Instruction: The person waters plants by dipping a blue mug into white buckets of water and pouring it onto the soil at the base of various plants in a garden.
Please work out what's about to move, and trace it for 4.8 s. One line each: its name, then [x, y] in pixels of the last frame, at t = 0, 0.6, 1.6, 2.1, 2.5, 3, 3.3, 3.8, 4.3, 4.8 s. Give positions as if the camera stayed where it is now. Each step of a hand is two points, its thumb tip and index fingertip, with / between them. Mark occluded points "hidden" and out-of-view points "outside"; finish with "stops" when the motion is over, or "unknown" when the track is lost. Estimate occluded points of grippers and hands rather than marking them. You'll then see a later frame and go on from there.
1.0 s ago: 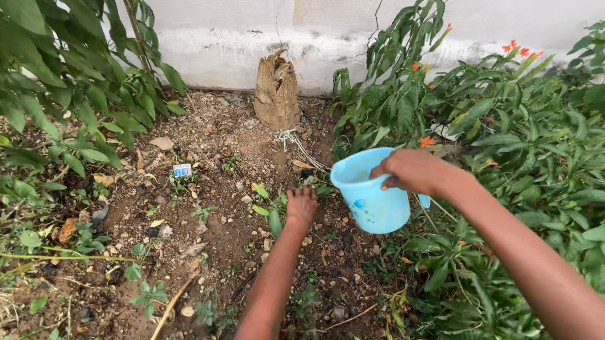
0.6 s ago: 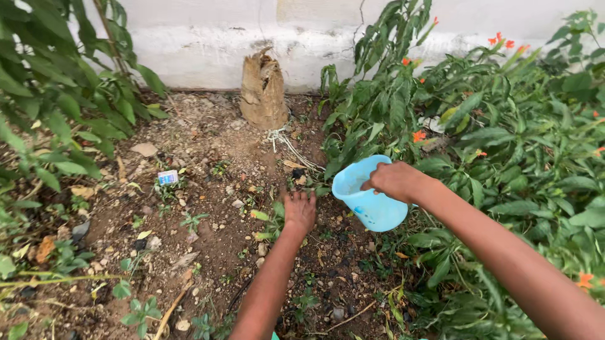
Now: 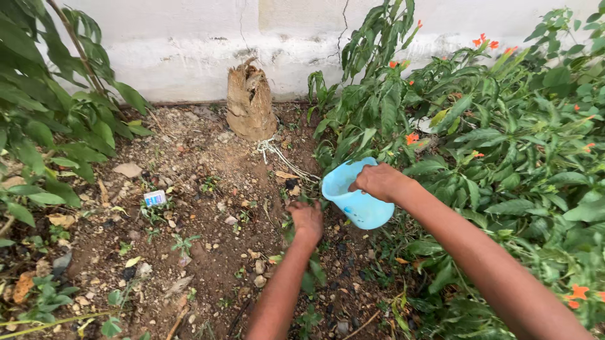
light blue plastic mug: [359, 195] [361, 192] [357, 191] [356, 191] [355, 191] [353, 191] [353, 191] [353, 192] [354, 192] [336, 177]
leafy green sprig: [295, 253] [272, 237] [264, 235] [262, 234] [262, 234] [263, 233] [266, 234] [261, 235] [295, 246] [328, 227]
left hand: [313, 226]/[313, 199] [308, 221]/[304, 206] [303, 215]/[304, 191] [303, 218]/[305, 191] [304, 215]/[306, 191] [304, 217]/[305, 191] [308, 213]/[307, 189] [304, 216]/[307, 190] [318, 218]/[312, 196] [306, 183]/[302, 175]
right hand: [368, 187]/[351, 190] [363, 182]/[352, 189] [358, 180]/[348, 188] [357, 178]/[347, 186] [354, 178]/[345, 187] [351, 178]/[343, 187] [353, 178]/[344, 186] [352, 181]/[343, 189] [351, 179]/[343, 186] [338, 165]/[335, 174]

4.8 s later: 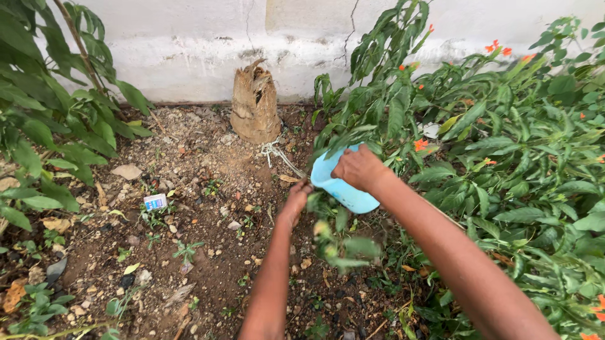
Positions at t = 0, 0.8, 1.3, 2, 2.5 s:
light blue plastic mug: [345, 182] [316, 170] [273, 181] [269, 196] [209, 186]
leafy green sprig: [337, 234] [353, 243] hidden hidden hidden
left hand: [311, 187]/[307, 179] [273, 171]/[277, 169] [229, 189]/[233, 186] [215, 191]/[215, 183] [184, 186]/[188, 183]
right hand: [347, 170]/[344, 179] [316, 163]/[315, 174] [264, 183]/[269, 186] [261, 196]/[264, 202] [207, 192]/[213, 198]

